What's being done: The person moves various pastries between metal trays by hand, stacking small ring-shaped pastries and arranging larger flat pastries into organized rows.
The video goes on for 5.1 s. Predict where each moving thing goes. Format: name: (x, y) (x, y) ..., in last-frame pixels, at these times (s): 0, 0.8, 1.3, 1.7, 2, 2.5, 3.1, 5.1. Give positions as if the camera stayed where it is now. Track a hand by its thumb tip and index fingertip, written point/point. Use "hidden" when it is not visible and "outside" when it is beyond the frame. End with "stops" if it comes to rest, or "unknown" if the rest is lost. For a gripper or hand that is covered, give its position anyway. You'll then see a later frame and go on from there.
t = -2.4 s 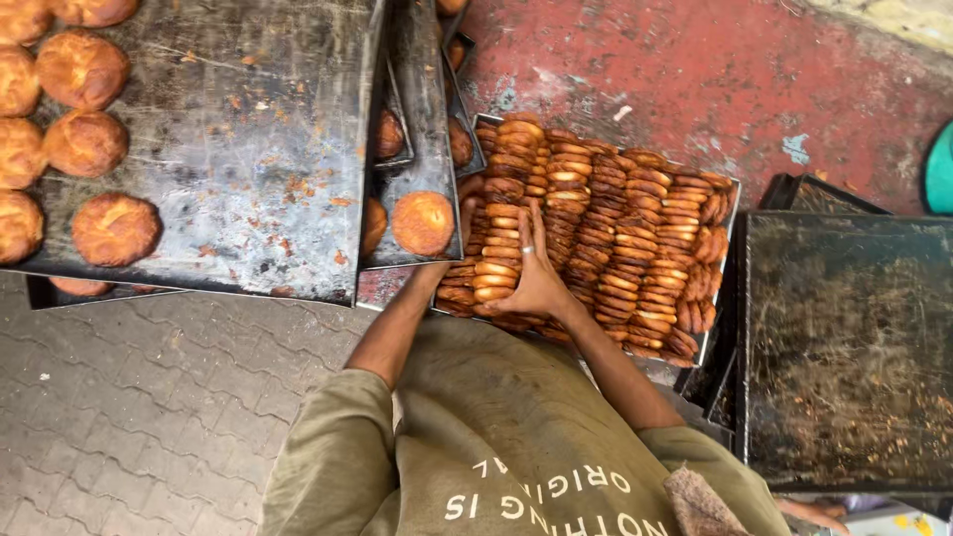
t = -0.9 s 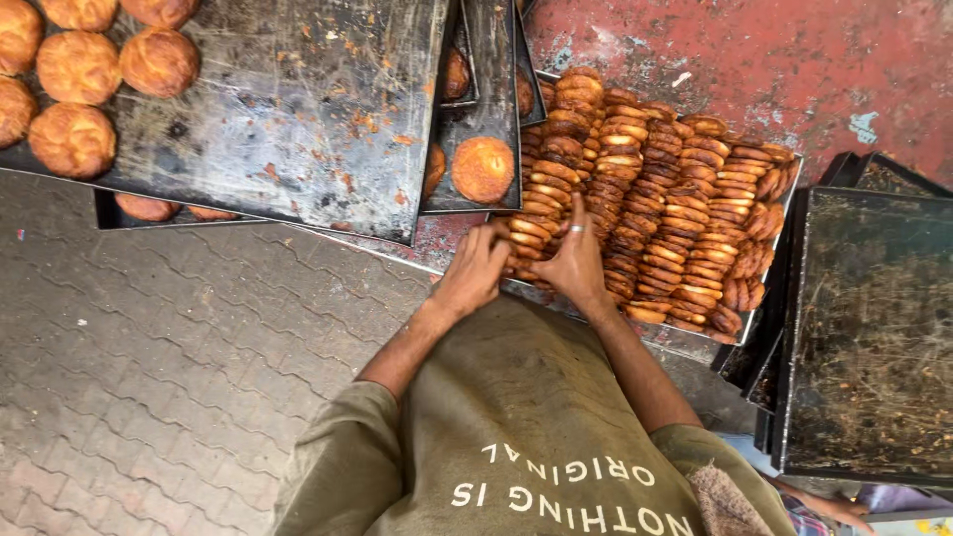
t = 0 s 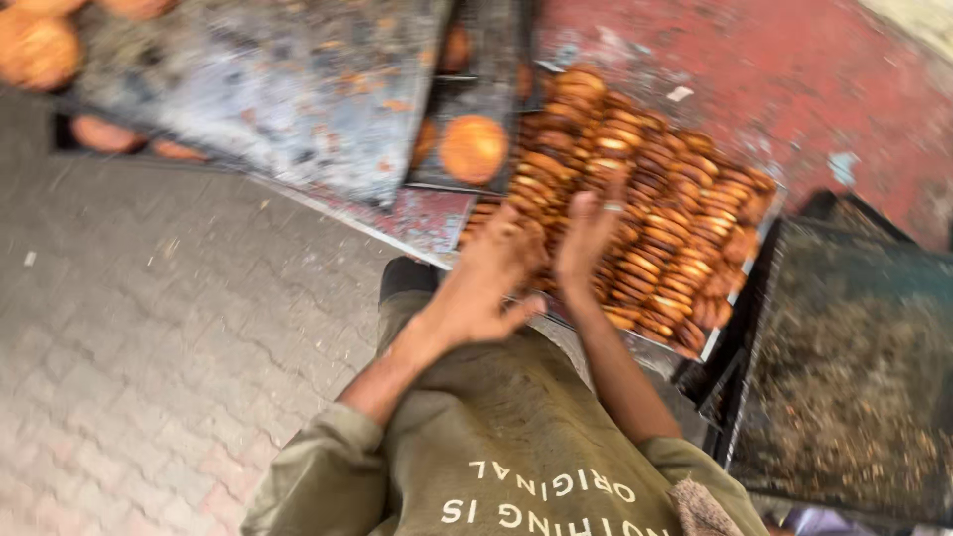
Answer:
stack of round pastries: hidden (189, 177) (305, 139) (301, 104) (297, 103) (243, 150) (288, 111) (569, 183)
left hand: (539, 305)/(536, 255) (82, 101)/(15, 1) (240, 178)/(212, 104) (228, 148)/(194, 45) (160, 99)/(108, 4) (223, 64)/(248, 58) (128, 153)/(65, 86) outside
right hand: (588, 195)/(624, 168) (207, 199)/(181, 140) (295, 176)/(302, 108) (290, 152)/(305, 75) (297, 160)/(311, 57) (226, 239)/(233, 85) (257, 218)/(342, 31) (480, 246)/(549, 204)

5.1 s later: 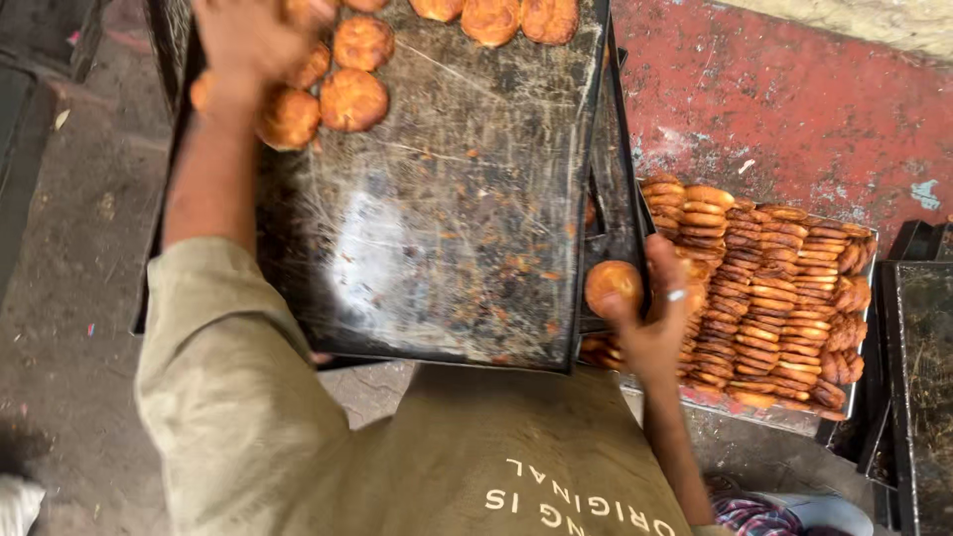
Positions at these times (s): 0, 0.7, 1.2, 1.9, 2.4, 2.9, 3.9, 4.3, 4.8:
stack of round pastries: hidden (500, 274) (484, 213) (502, 212) (465, 230) (485, 242) (742, 308) (674, 304) (654, 277)
left hand: (378, 38)/outside (368, 217)/(336, 144) (369, 122)/(335, 65) (476, 187)/(486, 116) (510, 174)/(512, 152) (546, 141)/(540, 91) (648, 247)/(679, 225) (640, 241)/(655, 228) (603, 275)/(624, 250)
right hand: (619, 292)/(681, 242) (524, 300)/(517, 234) (507, 261)/(515, 201) (510, 259)/(546, 172) (451, 301)/(514, 206) (473, 293)/(545, 189) (685, 335)/(758, 268) (635, 341)/(658, 257) (606, 321)/(667, 239)

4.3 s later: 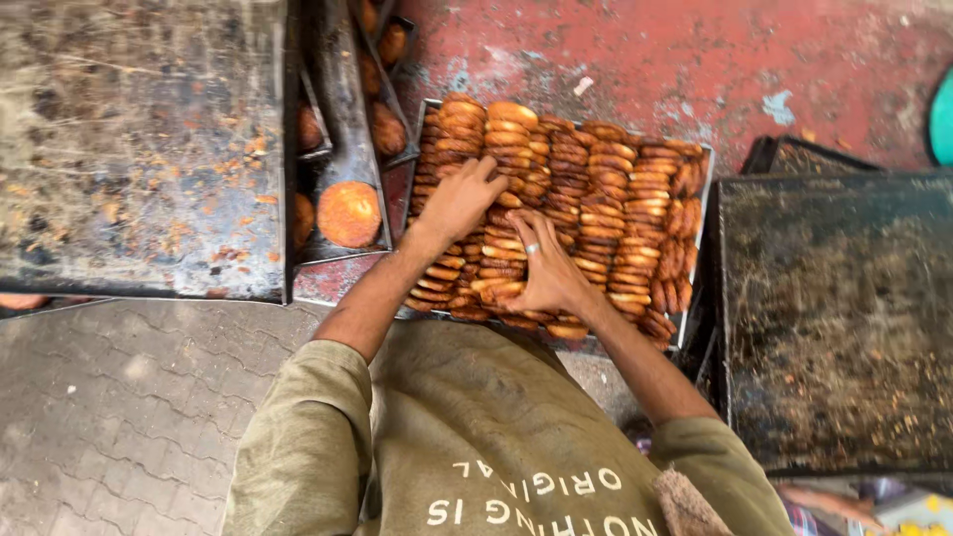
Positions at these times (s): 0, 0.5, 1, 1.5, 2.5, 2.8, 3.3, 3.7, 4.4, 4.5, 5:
stack of round pastries: (503, 261) (491, 239) (515, 234) stops
pair of round pastries: hidden hidden hidden (207, 93) (394, 256) (506, 258) (460, 288) (493, 285) (492, 287) (492, 287) hidden
round golden pastry: (244, 127) (244, 127) (244, 127) (244, 127) (244, 127) (244, 127) (244, 127) (244, 127) (244, 127) (244, 127) (235, 170)
round browned pastry: (304, 42) (304, 42) (304, 42) (304, 42) (304, 42) (304, 42) (304, 42) (304, 42) (304, 42) (304, 42) (279, 36)
left hand: (488, 195)/(500, 179) (383, 250)/(396, 221) outside (221, 138)/(213, 65) (414, 284)/(419, 286) (508, 285)/(529, 240) (386, 228)/(392, 173) (460, 333)/(469, 311) (354, 273)/(348, 255) (308, 222)/(292, 205) (233, 186)/(224, 142)
right hand: (497, 297)/(508, 209) (469, 281)/(513, 189) (493, 298)/(535, 207) (516, 296)/(554, 201) (518, 275)/(562, 215) (538, 263)/(546, 215) (481, 240)/(527, 198) (540, 294)/(554, 278) (501, 314)/(497, 306) (494, 318)/(497, 303) (307, 73)/(316, 13)

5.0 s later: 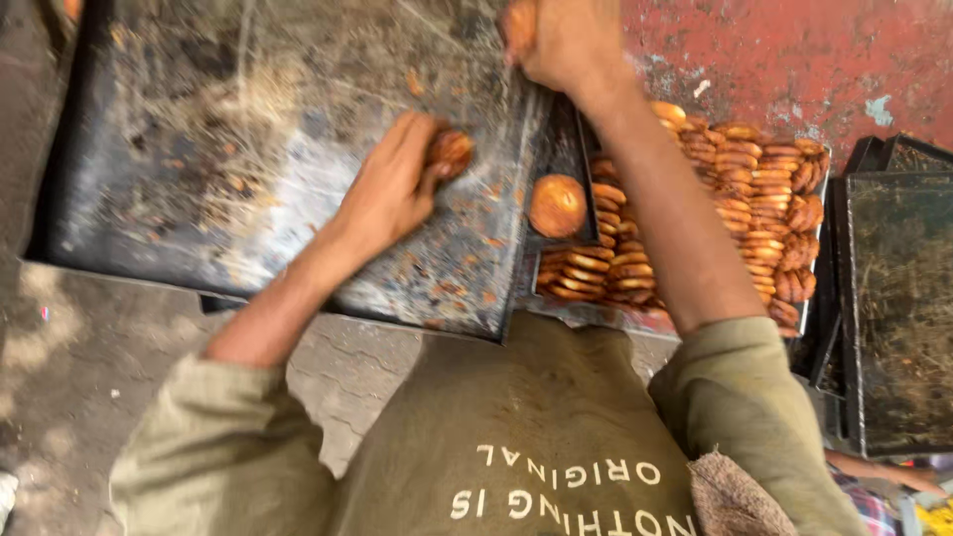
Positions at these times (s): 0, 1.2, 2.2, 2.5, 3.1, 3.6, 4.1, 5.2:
dark scratched baking tray: (290, 141) (357, 117) (885, 307) outside outside (949, 338) (949, 338) outside
worn silvery baking tray: hidden hidden (745, 159) (745, 159) (745, 159) (329, 158) (326, 162) (345, 145)
round golden pastry: (450, 150) (476, 189) outside outside outside (713, 289) (582, 277) (423, 179)
round browned pastry: (520, 27) (476, 174) outside outside outside (713, 280) (586, 268) (435, 171)
left hand: (429, 164)/(438, 121) (110, 85)/(66, 86) (709, 288)/(674, 286) (847, 337)/(817, 300) (888, 361)/(840, 353) (503, 210)/(483, 190) (428, 310)/(416, 277) (422, 178)/(390, 160)
right hand: (514, 64)/(544, 9) (463, 225)/(503, 163) outside outside outside (714, 290)/(714, 275) (556, 282)/(567, 247) outside

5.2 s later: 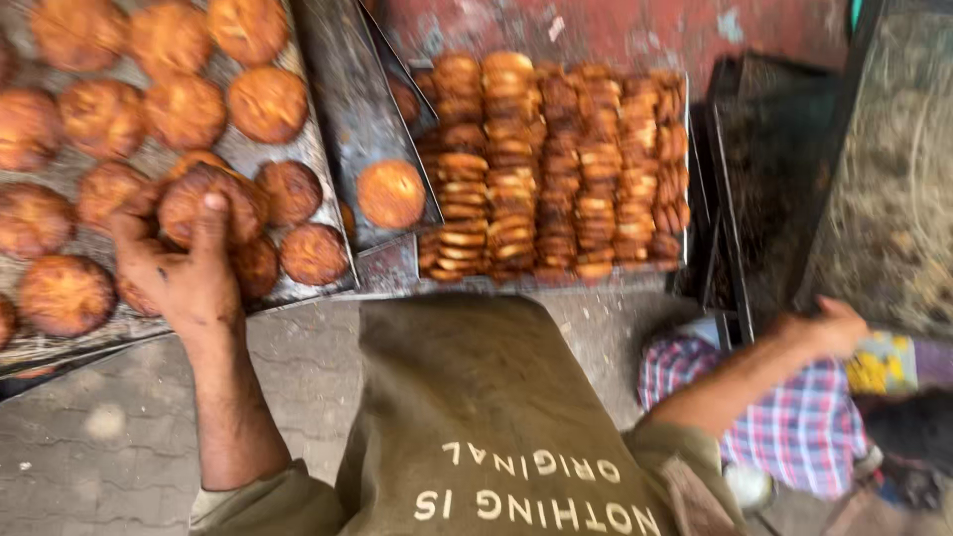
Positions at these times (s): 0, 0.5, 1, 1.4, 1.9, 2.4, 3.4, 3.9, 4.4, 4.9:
dark scratched baking tray: (893, 171) (602, 366) stops
round golden pastry: (211, 211) (251, 269) hidden hidden hidden hidden hidden hidden hidden hidden
round browned pastry: (211, 199) (246, 259) hidden hidden hidden hidden hidden hidden hidden hidden
stack of round pastries: hidden hidden (361, 279) (343, 220) (322, 193) (316, 247) (584, 151) (559, 114) hidden hidden
left hand: (217, 209)/(171, 202) (283, 271)/(226, 256) (331, 321)/(272, 275) (310, 309)/(243, 204) (293, 271)/(243, 129) (311, 163)/(324, 166) (406, 227)/(383, 203) (335, 245)/(321, 248) (129, 322)/(98, 338) (206, 302)/(153, 231)
right hand: (866, 307)/(857, 298) (750, 200)/(745, 191) (374, 310)/(356, 240) (359, 249)/(352, 183) (350, 228)/(348, 126) (299, 325)/(322, 186) (575, 189)/(605, 102) (556, 166)/(580, 51) (357, 298)/(333, 251) (260, 300)/(263, 217)

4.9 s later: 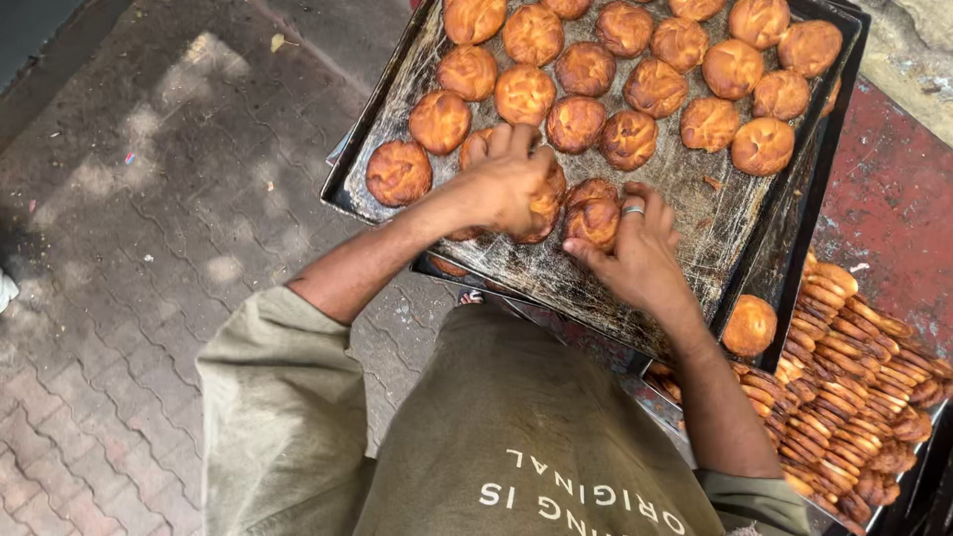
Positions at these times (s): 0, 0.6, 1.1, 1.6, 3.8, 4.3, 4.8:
stack of round pastries: (591, 216) (614, 161) (642, 126) (575, 219) hidden hidden hidden
handful of round pastries: hidden hidden hidden hidden hidden (623, 127) (701, 103)
handful of round pastries: hidden hidden hidden hidden (691, 128) (624, 241) (600, 246)
left hand: (530, 232)/(541, 160) (550, 143)/(558, 78) (586, 154)/(616, 79) (614, 156)/(618, 144) (752, 56)/(742, 20) (614, 164)/(614, 126) (698, 120)/(716, 61)
right hand: (565, 259)/(617, 204) (589, 194)/(650, 136) (622, 175)/(710, 105) (521, 286)/(630, 192) (759, 358)/(808, 343) (627, 267)/(659, 210) (593, 257)/(647, 210)

